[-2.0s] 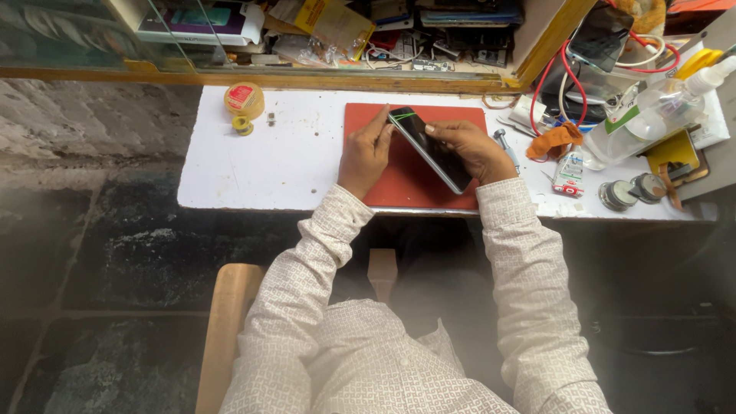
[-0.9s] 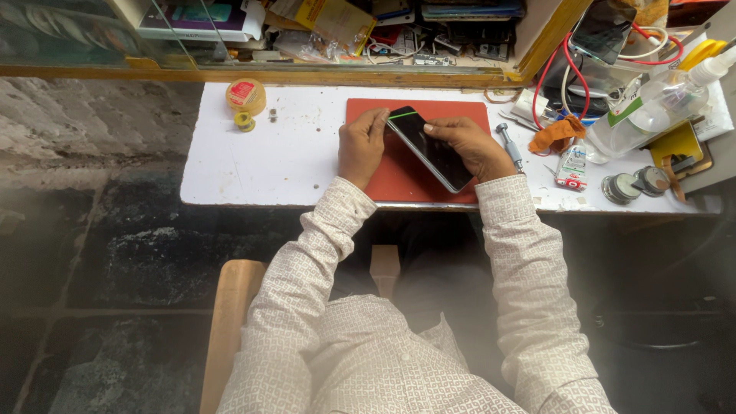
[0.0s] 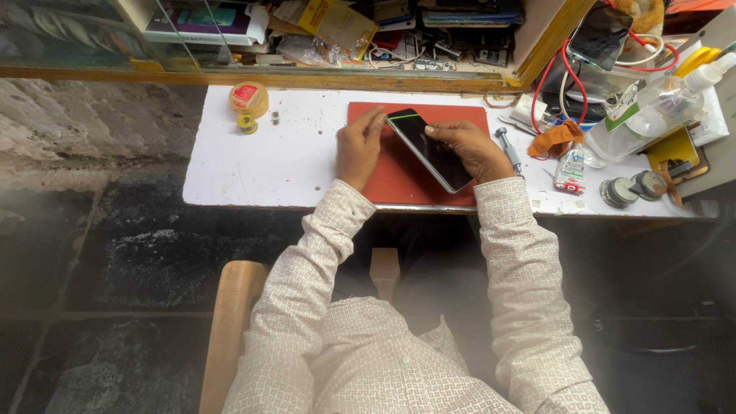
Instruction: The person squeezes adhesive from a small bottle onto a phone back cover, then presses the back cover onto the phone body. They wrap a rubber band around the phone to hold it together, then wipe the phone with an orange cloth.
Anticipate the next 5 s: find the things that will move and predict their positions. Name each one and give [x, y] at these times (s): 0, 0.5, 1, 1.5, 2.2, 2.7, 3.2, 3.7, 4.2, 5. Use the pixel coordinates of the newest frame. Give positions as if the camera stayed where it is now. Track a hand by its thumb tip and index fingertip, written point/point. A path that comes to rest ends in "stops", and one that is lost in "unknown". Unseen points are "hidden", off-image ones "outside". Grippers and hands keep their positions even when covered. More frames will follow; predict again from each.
small SIM tray: [275, 114] [275, 114] [275, 114] [275, 114] [346, 119] [406, 123] [405, 125] [401, 125] [399, 124] [399, 119]
left hand: [378, 118]/[376, 109] [288, 121]/[273, 129] [274, 115]/[269, 117] [288, 116]/[273, 118] [294, 115]/[289, 111] [400, 125]/[398, 122] [400, 124]/[398, 123] [394, 122]/[392, 123] [391, 120]/[390, 122] [392, 117]/[390, 116]
right hand: [430, 130]/[423, 135] [430, 130]/[422, 134] [430, 130]/[421, 133] [430, 130]/[422, 133] [444, 123]/[433, 123] [444, 126]/[431, 119] [441, 127]/[428, 121] stops

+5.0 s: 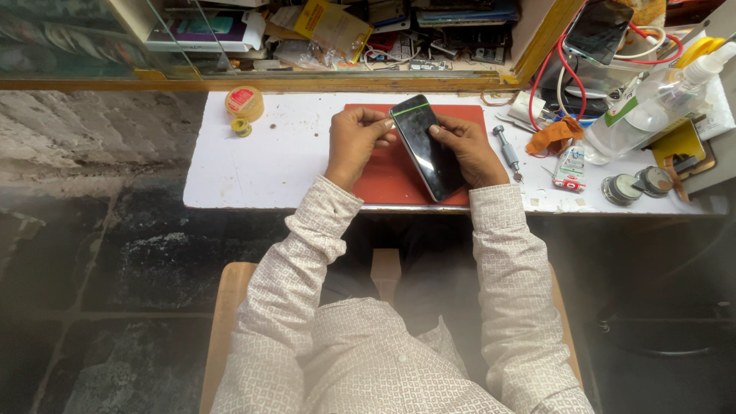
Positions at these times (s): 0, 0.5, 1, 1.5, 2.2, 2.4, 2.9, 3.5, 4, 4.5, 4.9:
smartphone with iridescent back: [427, 147] [428, 148] [428, 149] [438, 150] [437, 153] [440, 155] [440, 156] [438, 156] [436, 152] stops
small SIM tray: [392, 123] [393, 126] [394, 124] [408, 121] [406, 126] hidden hidden hidden hidden hidden hidden
left hand: [388, 120]/[387, 119] [383, 128]/[386, 121] [388, 126]/[391, 125] [398, 124]/[399, 99] [399, 125]/[406, 99] [403, 126]/[409, 101] [405, 126]/[409, 106] [401, 122]/[407, 107] [403, 124]/[405, 105] [400, 129]/[396, 125] [405, 120]/[399, 98]
right hand: [433, 130]/[424, 118] [436, 130]/[426, 120] [435, 130]/[426, 119] [441, 129]/[428, 130] [439, 131]/[428, 135] [440, 130]/[432, 141] [440, 132]/[432, 141] [438, 132]/[431, 141] [438, 129]/[429, 136] [434, 130]/[423, 130] [436, 129]/[423, 127]

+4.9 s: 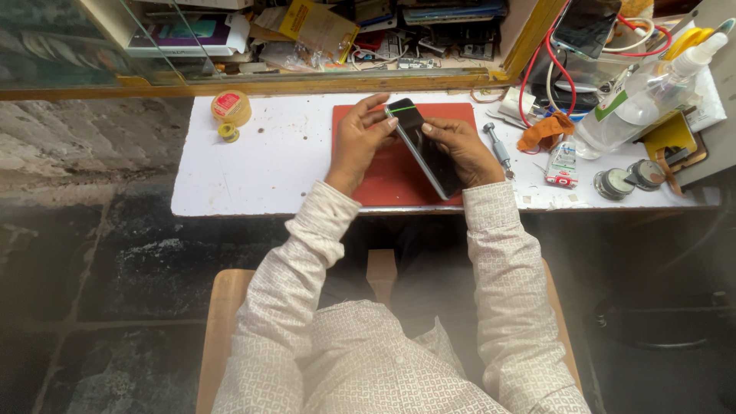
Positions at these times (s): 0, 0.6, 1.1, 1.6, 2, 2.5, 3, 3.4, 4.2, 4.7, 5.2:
smartphone with iridescent back: [423, 148] [423, 149] [422, 149] [416, 150] [409, 163] [406, 170] [411, 158] [406, 142] [377, 132] [408, 90] [398, 95]
left hand: [395, 120]/[389, 97] [398, 127]/[389, 118] [397, 126]/[387, 120] [394, 119]/[382, 97] [413, 109]/[404, 113] [403, 121]/[394, 118] [381, 90]/[397, 114] [391, 128]/[394, 119] [367, 99]/[390, 99] [396, 143]/[389, 106] [390, 134]/[390, 120]
right hand: [427, 127]/[414, 125] [427, 129]/[417, 119] [427, 128]/[417, 118] [423, 131]/[414, 116] [412, 145]/[403, 132] [409, 152]/[401, 141] [416, 141]/[408, 131] [430, 124]/[423, 123] [406, 163]/[398, 147] [425, 129]/[424, 118] [430, 131]/[422, 113]

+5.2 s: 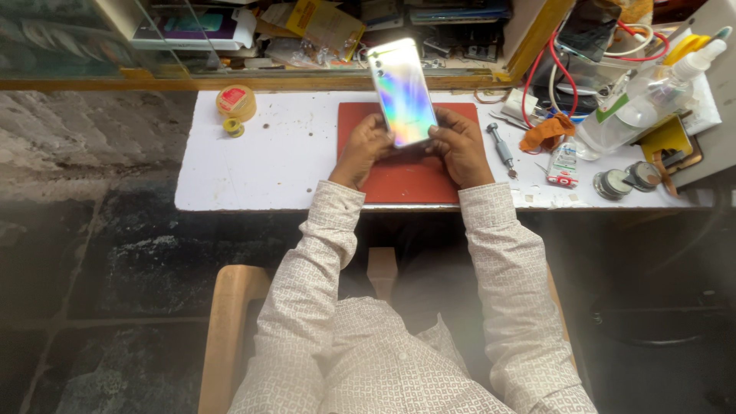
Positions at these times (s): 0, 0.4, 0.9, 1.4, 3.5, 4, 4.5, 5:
smartphone with iridescent back: [403, 93] [400, 146] [399, 146] [397, 147] [406, 150] [406, 150] [405, 149] [400, 148]
left hand: [394, 131]/[394, 117] [378, 147]/[369, 133] [376, 148]/[369, 135] [374, 149]/[366, 135] [381, 151]/[377, 137] [382, 150]/[377, 138] [385, 147]/[374, 134] [392, 155]/[390, 150]
right hand: [433, 129]/[425, 111] [440, 121]/[436, 114] [536, 141]/[542, 131] [443, 136]/[440, 130] unknown

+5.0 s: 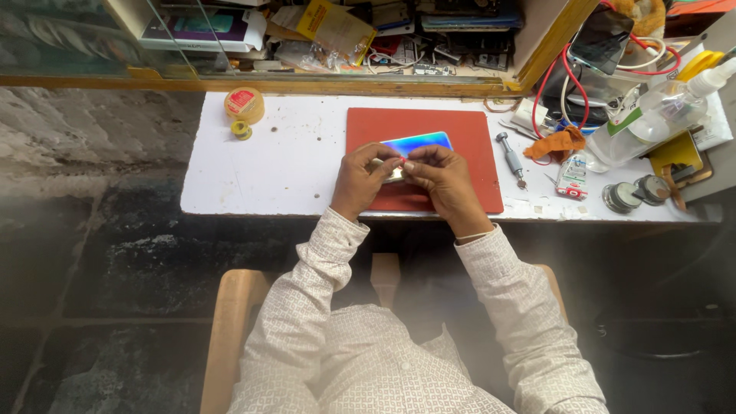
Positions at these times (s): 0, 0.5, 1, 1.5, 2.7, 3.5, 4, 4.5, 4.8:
red rubber band: [403, 162] [399, 163] [409, 152] [400, 162] [412, 157] [410, 215] [427, 225] [475, 225] [496, 226]
left hand: [400, 162]/[397, 157] [394, 159]/[389, 160] [379, 145]/[375, 148] [396, 160]/[398, 157] [403, 160]/[400, 152] [398, 212]/[398, 209] [372, 207]/[377, 214] [362, 165]/[346, 158] [441, 156]/[428, 114]
right hand: [410, 164]/[412, 156] [410, 161]/[414, 155] [419, 151]/[425, 147] [402, 164]/[405, 159] [417, 157]/[426, 146] [434, 220]/[442, 209] [450, 227]/[453, 185] [485, 227]/[480, 210] [484, 235]/[495, 209]

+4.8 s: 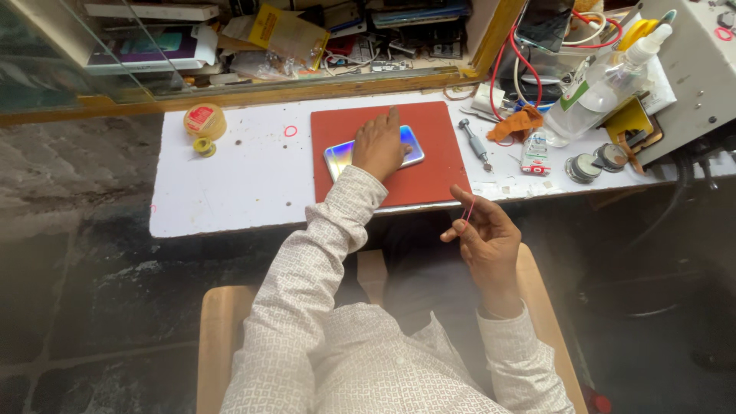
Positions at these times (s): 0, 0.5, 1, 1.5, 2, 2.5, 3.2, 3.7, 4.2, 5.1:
smartphone with iridescent back: [374, 154] [382, 169] [383, 161] [347, 175] [396, 194] [366, 195] [375, 170] [381, 169] [381, 160] [374, 160]
red rubber band: [469, 212] [436, 188] [405, 166] [418, 175] [454, 199] [422, 184] [402, 143] [410, 142] [410, 137] hidden
orange cloth: [515, 124] [515, 124] [515, 124] [515, 124] [515, 124] [515, 124] [515, 124] [515, 124] [515, 124] [494, 134]
left hand: [411, 149]/[393, 109] [420, 157]/[415, 142] [385, 150]/[387, 133] [332, 147]/[333, 131] [373, 185]/[372, 160] [405, 199]/[417, 186] [391, 143]/[393, 117] [398, 137]/[402, 129] [398, 132]/[401, 128] [437, 149]/[431, 125]
right hand: [459, 222]/[466, 196] [438, 187]/[461, 145] [421, 180]/[428, 175] [460, 214]/[464, 206] [512, 198]/[510, 203] [417, 201]/[411, 173] [447, 157]/[458, 139] [425, 162]/[426, 146] [427, 157]/[429, 143] [497, 134]/[492, 132]

